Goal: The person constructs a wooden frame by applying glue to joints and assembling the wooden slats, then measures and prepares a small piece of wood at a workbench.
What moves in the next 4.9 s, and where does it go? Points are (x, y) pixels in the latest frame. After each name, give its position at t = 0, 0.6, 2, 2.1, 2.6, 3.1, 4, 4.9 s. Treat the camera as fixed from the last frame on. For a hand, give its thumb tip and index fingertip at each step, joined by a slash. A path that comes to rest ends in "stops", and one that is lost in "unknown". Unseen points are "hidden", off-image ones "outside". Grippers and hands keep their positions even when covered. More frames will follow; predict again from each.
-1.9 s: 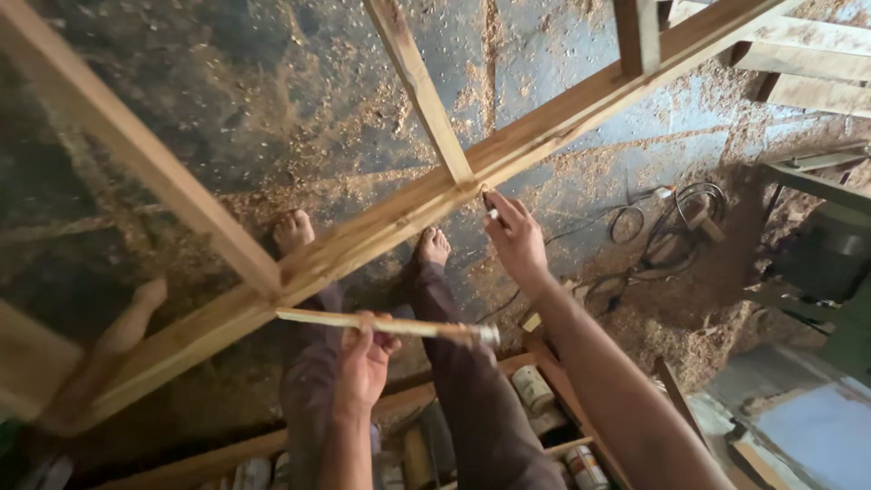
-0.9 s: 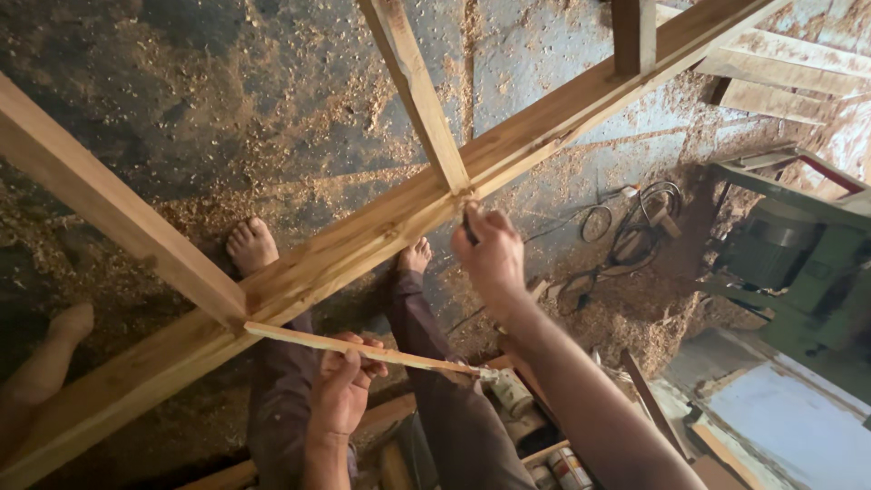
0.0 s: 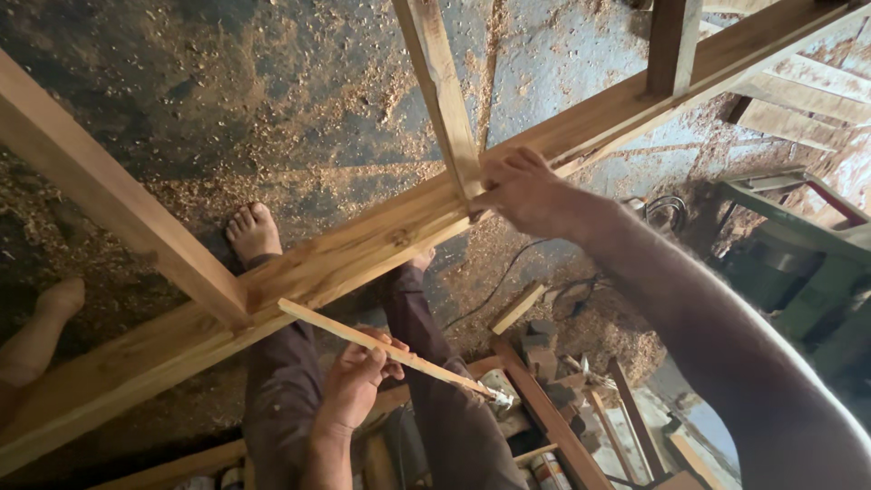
small putty knife: (483, 208) (549, 202) (502, 212) (497, 198) (499, 198) (527, 220) (472, 212) (488, 263)
right hand: (495, 213)/(468, 215) (551, 214)/(531, 192) (513, 220)/(489, 210) (509, 200)/(482, 196) (513, 201)/(490, 209) (530, 236)/(521, 210) (484, 216)/(460, 216) (493, 253)/(480, 262)

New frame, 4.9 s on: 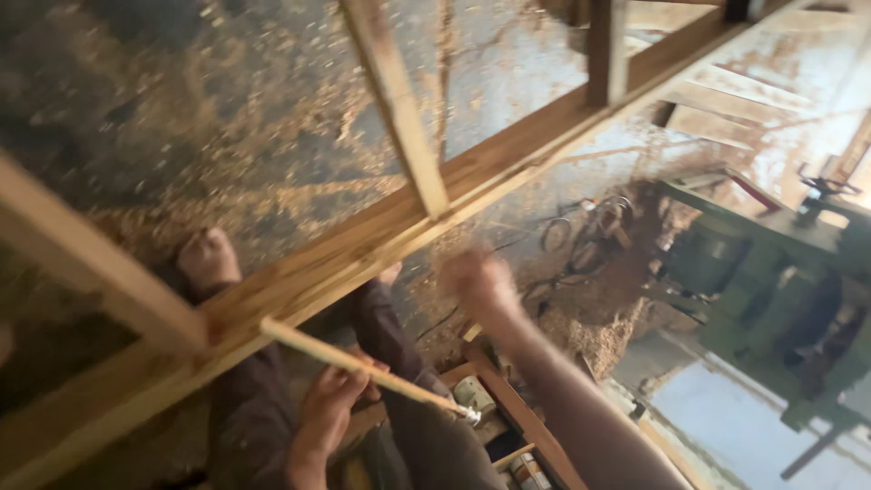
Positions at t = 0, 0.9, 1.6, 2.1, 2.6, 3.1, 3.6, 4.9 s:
thin wooden stick with filler on its tip: (370, 372) (376, 374) (389, 372) (392, 370) (393, 373) (395, 373) (393, 373) (473, 316)
small putty knife: (453, 269) (541, 191) (535, 210) (534, 215) (541, 181) (539, 180) (555, 172) (533, 165)
left hand: (362, 368)/(367, 361) (367, 366)/(370, 365) (382, 368)/(384, 359) (384, 364)/(388, 359) (386, 369)/(387, 362) (387, 368)/(389, 362) (385, 370)/(388, 364) (466, 316)/(469, 310)
right hand: (457, 260)/(446, 269) (533, 202)/(539, 171) (533, 223)/(526, 208) (540, 215)/(525, 215) (526, 199)/(537, 174) (535, 200)/(537, 176) (549, 190)/(547, 172) (553, 156)/(534, 166)

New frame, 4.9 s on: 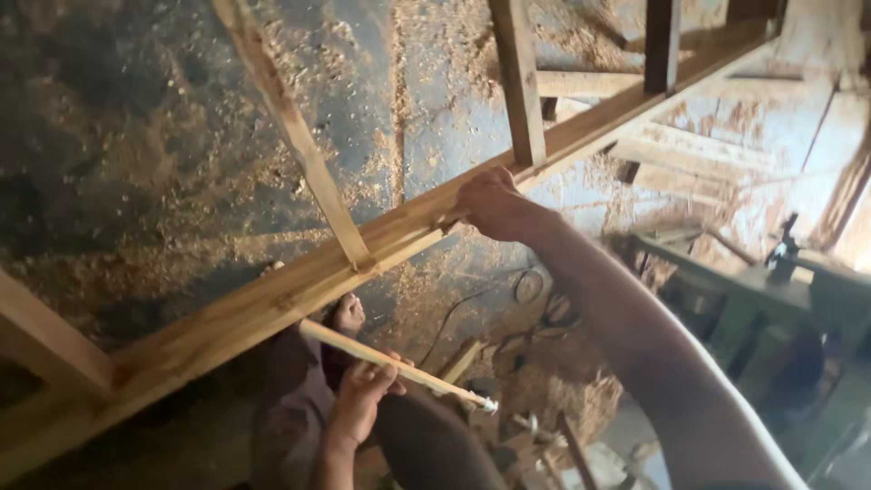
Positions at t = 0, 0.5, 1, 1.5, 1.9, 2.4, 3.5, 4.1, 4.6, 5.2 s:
thin wooden stick with filler on its tip: (399, 367) (408, 329) (408, 337) (396, 344) (398, 337) stops
small putty knife: (453, 220) (515, 186) (475, 234) (456, 279) (480, 320) (474, 333) (486, 242) (487, 236) (498, 216) (481, 201)
left hand: (389, 368)/(397, 361) (408, 335)/(407, 324) (408, 341)/(404, 332) (399, 346)/(398, 336) (393, 341)/(393, 333) (379, 348)/(378, 344) (390, 345)/(389, 339) stops
right hand: (471, 213)/(454, 222) (528, 206)/(507, 193) (469, 241)/(475, 219) (459, 286)/(457, 263) (485, 340)/(484, 316) (481, 349)/(474, 333) (485, 258)/(484, 234) (487, 247)/(480, 228) (508, 234)/(495, 213) (496, 193)/(475, 209)

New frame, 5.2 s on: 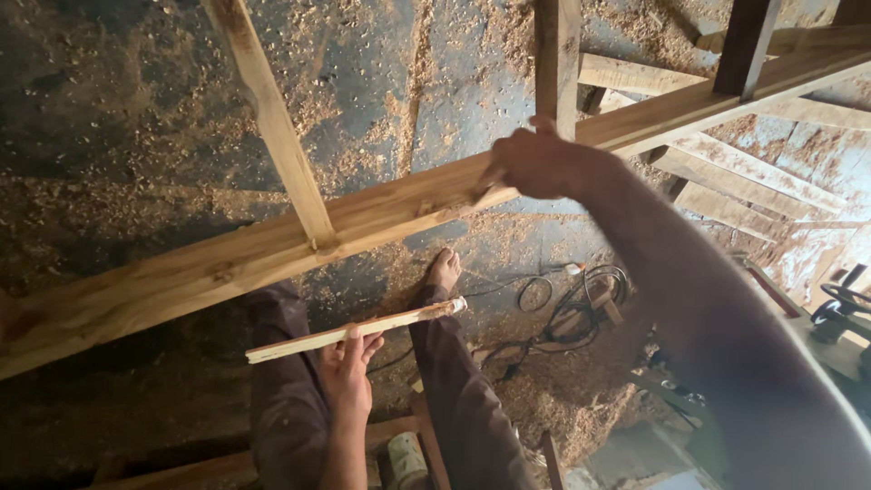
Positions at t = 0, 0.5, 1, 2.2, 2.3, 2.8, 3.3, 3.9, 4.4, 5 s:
small putty knife: (483, 189) (535, 182) (481, 250) (455, 237) (454, 260) (457, 230) (457, 231) (473, 216) (474, 222) (451, 204)
right hand: (503, 183)/(474, 198) (540, 198)/(516, 171) (478, 260)/(482, 231) (441, 260)/(452, 235) (448, 268)/(453, 247) (445, 238)/(456, 214) (448, 251)/(457, 227) (485, 241)/(465, 214) (464, 245)/(468, 220) (471, 198)/(447, 199)

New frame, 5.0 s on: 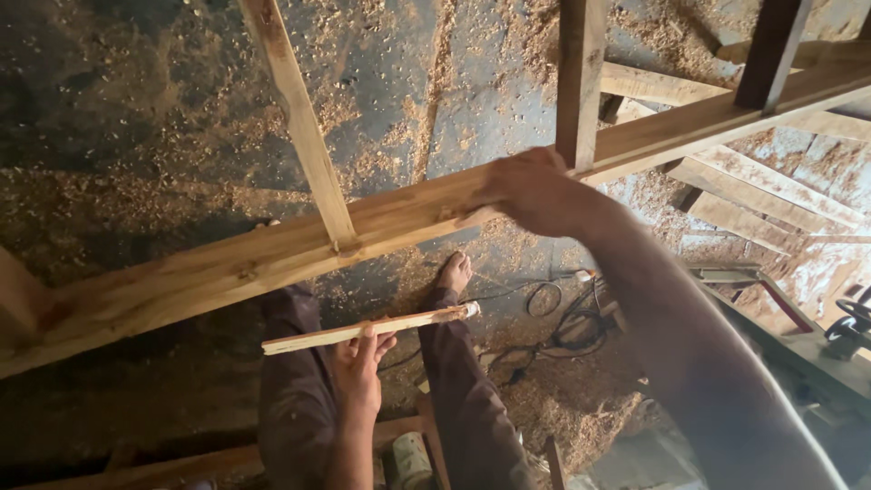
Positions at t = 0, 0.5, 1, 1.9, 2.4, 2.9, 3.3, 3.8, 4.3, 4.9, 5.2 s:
small putty knife: (470, 211) (512, 190) (534, 207) (566, 181) (485, 228) (529, 207) (485, 231) (466, 255) (491, 213) (477, 206) (564, 169)
right hand: (490, 205)/(465, 206) (537, 178)/(509, 197) (552, 215)/(525, 202) (586, 183)/(549, 182) (477, 251)/(486, 222) (523, 222)/(527, 195) (475, 243)/(486, 218) (460, 258)/(461, 233) (507, 222)/(485, 204) (480, 201)/(474, 214) (569, 170)/(554, 171)

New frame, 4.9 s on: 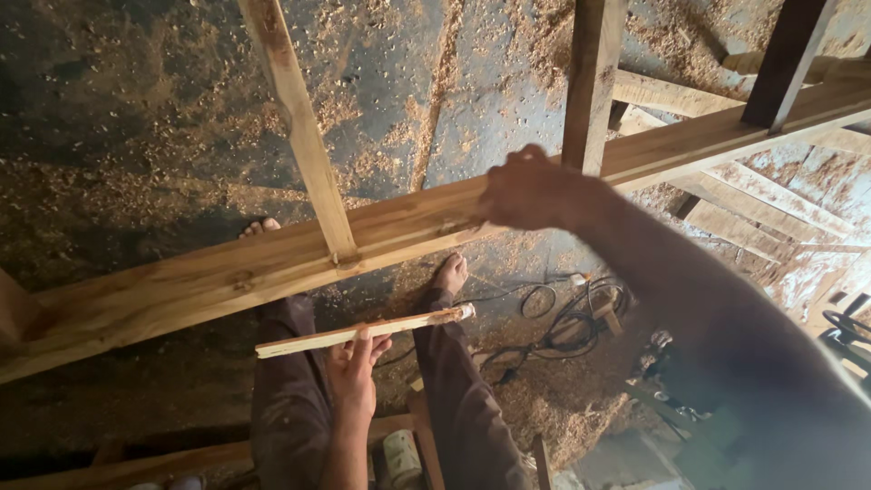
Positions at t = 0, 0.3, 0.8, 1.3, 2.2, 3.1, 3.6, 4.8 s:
thin wooden stick with filler on its tip: (365, 331) (364, 330) (360, 335) (360, 338) (364, 340) (367, 335) (365, 334) (326, 347)
small putty knife: (480, 220) (570, 187) (614, 221) (581, 211) (580, 222) (628, 180) (609, 212) (363, 302)
left hand: (364, 331)/(369, 324) (365, 334)/(366, 323) (364, 335)/(366, 326) (365, 339)/(367, 331) (368, 340)/(369, 333) (372, 335)/(376, 331) (369, 336)/(370, 331) (330, 347)/(342, 342)
right hand: (483, 216)/(476, 228) (576, 189)/(560, 187) (618, 241)/(615, 212) (575, 232)/(589, 201) (586, 243)/(572, 222) (656, 183)/(627, 189) (603, 224)/(607, 195) (367, 323)/(358, 288)

